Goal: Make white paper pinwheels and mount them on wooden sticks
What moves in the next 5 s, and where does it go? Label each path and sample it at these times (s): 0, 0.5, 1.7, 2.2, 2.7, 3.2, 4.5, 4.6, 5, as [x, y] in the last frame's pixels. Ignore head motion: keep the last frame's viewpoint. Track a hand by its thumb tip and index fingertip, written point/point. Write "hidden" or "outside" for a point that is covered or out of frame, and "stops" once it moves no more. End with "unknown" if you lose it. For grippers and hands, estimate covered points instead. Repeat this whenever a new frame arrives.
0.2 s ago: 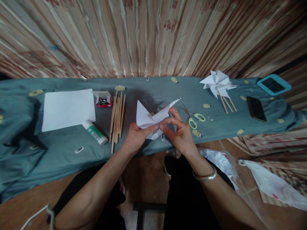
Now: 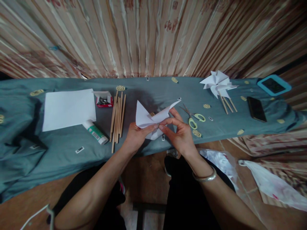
right hand: [159, 126]/[161, 126] [160, 127]/[169, 108] [160, 127]/[168, 110] [159, 128]/[165, 112] [159, 128]/[165, 114] [160, 128]/[165, 113] [160, 128]/[163, 117] stops

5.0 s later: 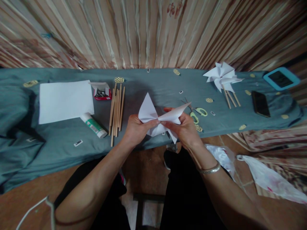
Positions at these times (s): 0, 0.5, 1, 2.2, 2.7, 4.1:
white paper pinwheel: [159, 119] [159, 119] [159, 119] [159, 119] [160, 121] [167, 118]
left hand: [162, 122]/[157, 119] [163, 121]/[157, 120] [161, 119]/[158, 117] [160, 121]/[158, 119] [162, 124]/[157, 122] [125, 100]/[126, 94]
right hand: [160, 123]/[165, 111] [160, 123]/[164, 112] [161, 121]/[164, 112] [162, 122]/[167, 111] [161, 122]/[167, 112] [170, 118]/[174, 114]

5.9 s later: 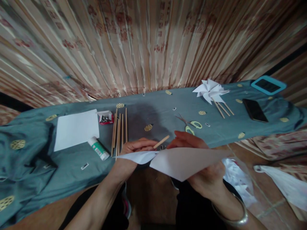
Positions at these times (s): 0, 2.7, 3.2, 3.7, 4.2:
white paper pinwheel: [161, 158] [161, 161] [161, 144] [157, 149] [154, 150]
wooden stick: [157, 145] [157, 150] [152, 173] [146, 195] [152, 194]
left hand: [157, 152]/[159, 147] [154, 155]/[156, 155] [152, 154]/[153, 161] [157, 166]/[155, 163] [158, 168]/[156, 163]
right hand: [169, 159]/[172, 134] [173, 160]/[174, 136] [163, 145]/[166, 135] [158, 150]/[159, 141] [156, 151]/[155, 139]

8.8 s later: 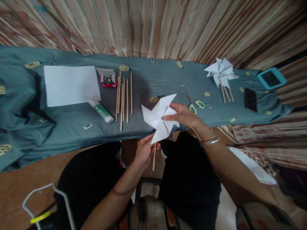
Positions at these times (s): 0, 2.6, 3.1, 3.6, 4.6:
white paper pinwheel: [160, 118] [197, 136] [201, 133] [198, 134] [178, 117]
wooden stick: [154, 150] [174, 125] [172, 125] [170, 125] hidden
left hand: [161, 137]/[159, 134] [166, 134]/[164, 138] unknown
right hand: [161, 120]/[161, 111] [205, 136]/[203, 121] [204, 134]/[215, 112] [199, 134]/[209, 115] [182, 118]/[181, 117]

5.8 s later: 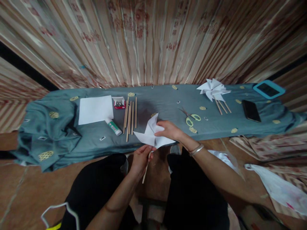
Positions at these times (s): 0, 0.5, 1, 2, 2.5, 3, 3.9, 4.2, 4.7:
white paper pinwheel: [154, 135] [169, 119] [165, 117] [155, 118] [155, 115] [155, 116] [149, 112] [148, 111] [151, 115]
small metal thumbtack: hidden hidden hidden [155, 118] [155, 115] [155, 116] [169, 113] [174, 112] hidden
left hand: [155, 146]/[154, 149] [150, 120]/[152, 116] [152, 113]/[155, 111] [156, 118]/[153, 116] [157, 115]/[153, 113] [157, 114]/[153, 113] [149, 110]/[145, 108] [147, 110]/[144, 108] [153, 113]/[149, 112]
right hand: [156, 134]/[156, 131] [171, 119]/[170, 116] [167, 116]/[167, 114] [158, 115]/[159, 113] [158, 116]/[156, 115] [158, 117]/[156, 118] [166, 124]/[164, 125] [177, 116]/[172, 112] [161, 128]/[156, 129]

